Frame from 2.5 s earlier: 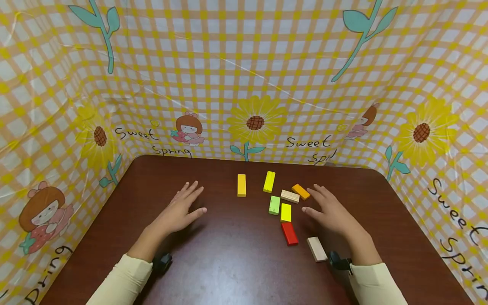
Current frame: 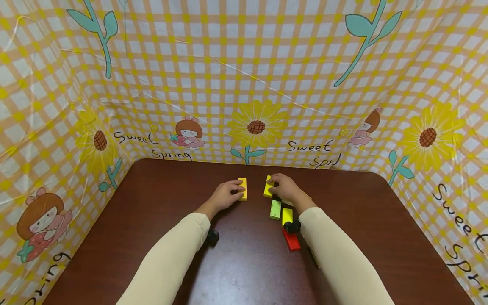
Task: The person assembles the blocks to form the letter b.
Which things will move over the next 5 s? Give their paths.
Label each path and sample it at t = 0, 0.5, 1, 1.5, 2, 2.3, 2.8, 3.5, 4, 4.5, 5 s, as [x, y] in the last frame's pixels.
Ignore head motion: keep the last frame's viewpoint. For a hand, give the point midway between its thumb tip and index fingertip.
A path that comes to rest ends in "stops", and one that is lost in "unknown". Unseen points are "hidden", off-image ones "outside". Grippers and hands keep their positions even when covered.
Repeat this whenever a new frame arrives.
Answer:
yellow block: [269, 186] [267, 188] [265, 190] [262, 196] [259, 200] [258, 201] [256, 205] [254, 212] [252, 215] [247, 215] [245, 214]
right hand: [281, 185] [278, 188] [276, 192] [273, 196] [271, 200] [270, 202] [268, 206] [265, 213] [264, 214] [259, 215] [256, 215]

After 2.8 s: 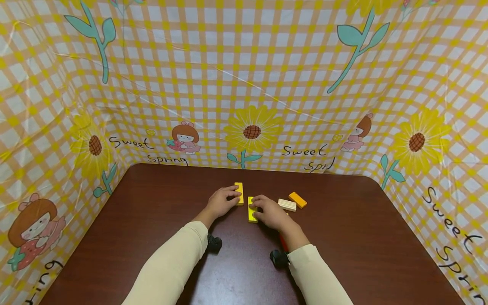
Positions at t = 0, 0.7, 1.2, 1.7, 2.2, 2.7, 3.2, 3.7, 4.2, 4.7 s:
yellow block: [252, 209] [250, 216] [248, 218] [243, 219] [241, 218] stops
right hand: [264, 210] [261, 217] [260, 218] [256, 219] [252, 219] [251, 217] [251, 217] [251, 216] [252, 217] [271, 211]

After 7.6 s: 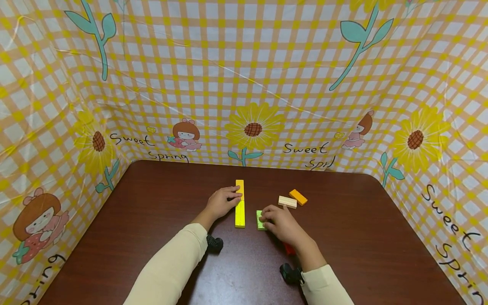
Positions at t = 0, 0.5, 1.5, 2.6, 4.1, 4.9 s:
light green block: [261, 220] [259, 224] [253, 233] [245, 240] [240, 238] [240, 238]
right hand: [274, 222] [272, 225] [266, 234] [258, 241] [252, 238] [252, 238]

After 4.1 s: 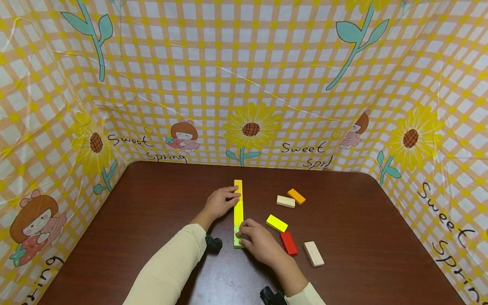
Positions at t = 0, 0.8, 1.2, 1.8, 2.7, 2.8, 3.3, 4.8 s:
left hand: [253, 195] [253, 196] [253, 200] [253, 206] [253, 213] stops
right hand: [251, 238] [251, 237] [251, 238] [251, 237] [254, 234] [258, 231] [282, 222] [281, 222]

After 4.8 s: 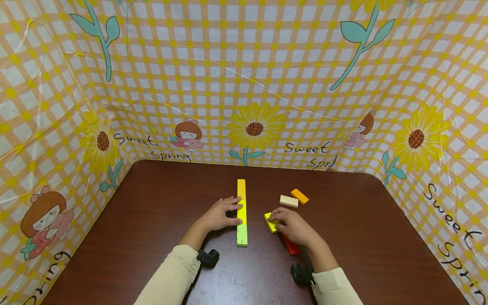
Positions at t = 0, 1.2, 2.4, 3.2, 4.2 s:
yellow block: [271, 223] [263, 228] [258, 246] [253, 258] [241, 258]
right hand: [284, 222] [275, 229] [270, 247] [264, 260] [255, 259]

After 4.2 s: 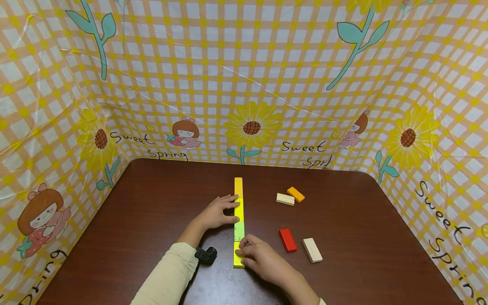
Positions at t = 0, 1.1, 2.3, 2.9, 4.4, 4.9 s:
red block: [287, 240] [287, 240] [287, 240] [281, 238] [264, 231] [262, 232]
right hand: [252, 255] [254, 249] [298, 238] [292, 237] [276, 231] [274, 231]

